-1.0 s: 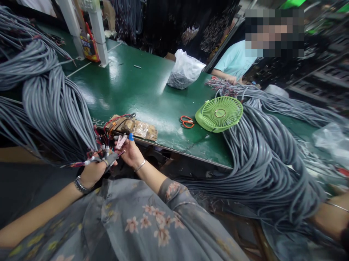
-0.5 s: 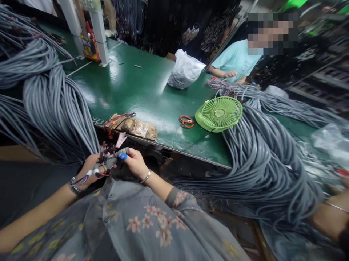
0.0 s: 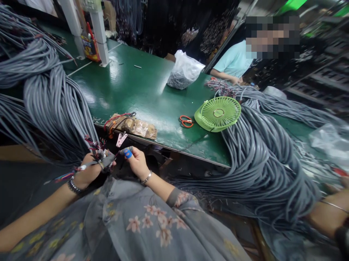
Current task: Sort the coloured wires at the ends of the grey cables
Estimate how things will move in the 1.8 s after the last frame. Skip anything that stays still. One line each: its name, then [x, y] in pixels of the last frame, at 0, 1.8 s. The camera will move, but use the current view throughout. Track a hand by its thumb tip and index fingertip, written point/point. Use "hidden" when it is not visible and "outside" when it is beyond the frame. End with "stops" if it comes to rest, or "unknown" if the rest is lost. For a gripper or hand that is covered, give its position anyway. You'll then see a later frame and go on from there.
right hand: [120, 150]/[120, 155] [110, 151]/[115, 153]

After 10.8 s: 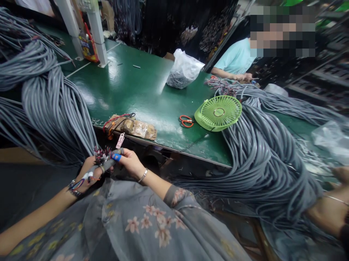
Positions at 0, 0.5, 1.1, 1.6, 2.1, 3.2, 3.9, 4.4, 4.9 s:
left hand: [113, 162]/[109, 170] [111, 161]/[110, 167] [114, 155]/[113, 163] [115, 154]/[114, 163] [113, 158]/[111, 167] unknown
right hand: [110, 157]/[111, 156] [112, 154]/[118, 157] [119, 136]/[120, 145] [121, 130]/[117, 140] [120, 144]/[116, 153] [124, 136]/[119, 148] [123, 129]/[116, 140] [121, 132]/[117, 140] [123, 132]/[118, 141]

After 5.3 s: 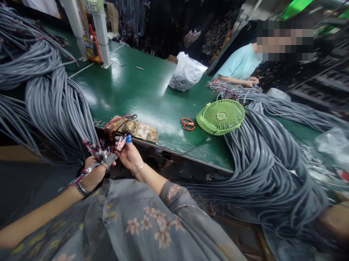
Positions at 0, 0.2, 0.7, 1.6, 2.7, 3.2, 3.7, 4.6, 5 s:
left hand: [114, 158]/[113, 164] [112, 158]/[111, 164] [105, 152]/[105, 154] [109, 158]/[109, 146] [117, 162]/[115, 159] unknown
right hand: [125, 132]/[118, 139] [128, 134]/[120, 143] [122, 155]/[120, 157] [100, 166]/[101, 164] [105, 168]/[111, 163] [105, 171]/[112, 167] [107, 162]/[112, 160] [111, 161]/[114, 159] [107, 162]/[112, 160]

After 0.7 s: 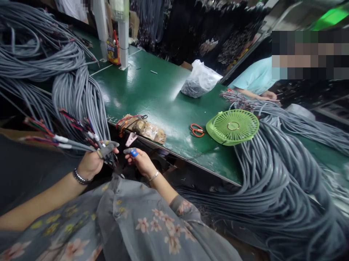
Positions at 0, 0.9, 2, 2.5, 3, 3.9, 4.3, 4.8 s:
left hand: [114, 146]/[114, 147] [118, 151]/[119, 141] [124, 157]/[123, 153] unknown
right hand: [129, 151]/[126, 153] [107, 159]/[109, 157] [112, 161]/[118, 157] [112, 164]/[118, 162] [115, 155]/[119, 154] [119, 155]/[121, 154] [115, 155]/[119, 155] [121, 150]/[122, 153]

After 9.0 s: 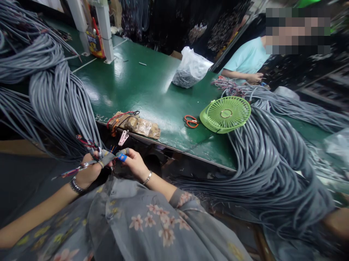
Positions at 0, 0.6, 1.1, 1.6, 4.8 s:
left hand: [112, 157]/[110, 163] [121, 153]/[112, 163] [122, 153]/[115, 161] [118, 155]/[113, 164] [116, 150]/[115, 160]
right hand: [115, 157]/[120, 157] [124, 130]/[120, 140] [128, 126]/[119, 136] [124, 129]/[119, 137] [129, 125]/[117, 136]

